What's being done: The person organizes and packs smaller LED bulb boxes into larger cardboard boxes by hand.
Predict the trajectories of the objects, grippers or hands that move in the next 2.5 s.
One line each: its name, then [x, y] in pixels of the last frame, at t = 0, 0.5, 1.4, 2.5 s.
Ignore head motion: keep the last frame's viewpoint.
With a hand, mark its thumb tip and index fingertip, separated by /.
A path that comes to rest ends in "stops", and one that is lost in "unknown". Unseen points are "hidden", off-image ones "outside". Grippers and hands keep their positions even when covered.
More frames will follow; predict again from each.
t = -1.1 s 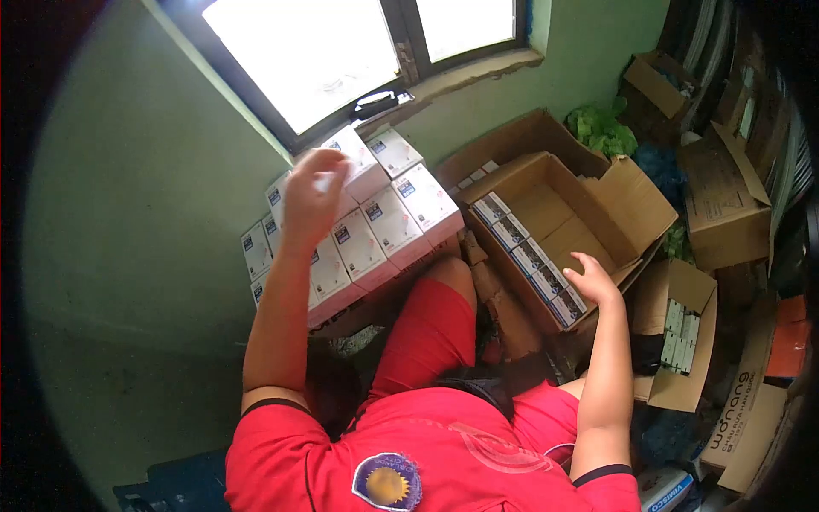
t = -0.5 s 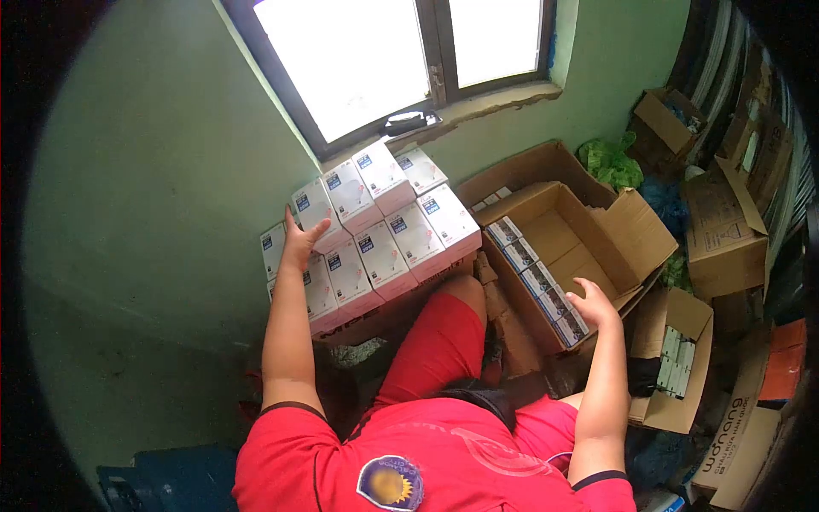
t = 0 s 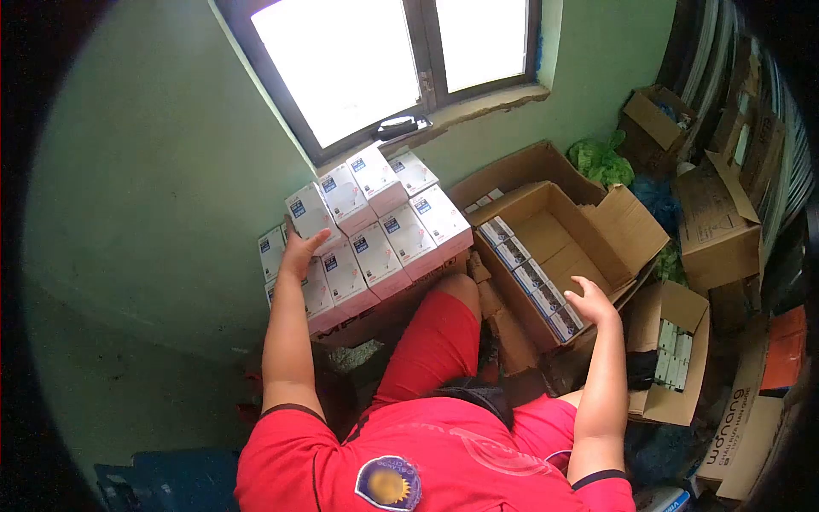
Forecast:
white LED bulb box: [314, 218] [301, 201] [600, 275] [586, 302]
left hand: [328, 231]/[307, 214] [305, 234]/[296, 197] [508, 258]/[509, 199] [343, 183]/[308, 178]
right hand: [566, 294]/[574, 277] [569, 289]/[575, 271] [589, 292]/[609, 268] [588, 315]/[604, 284]

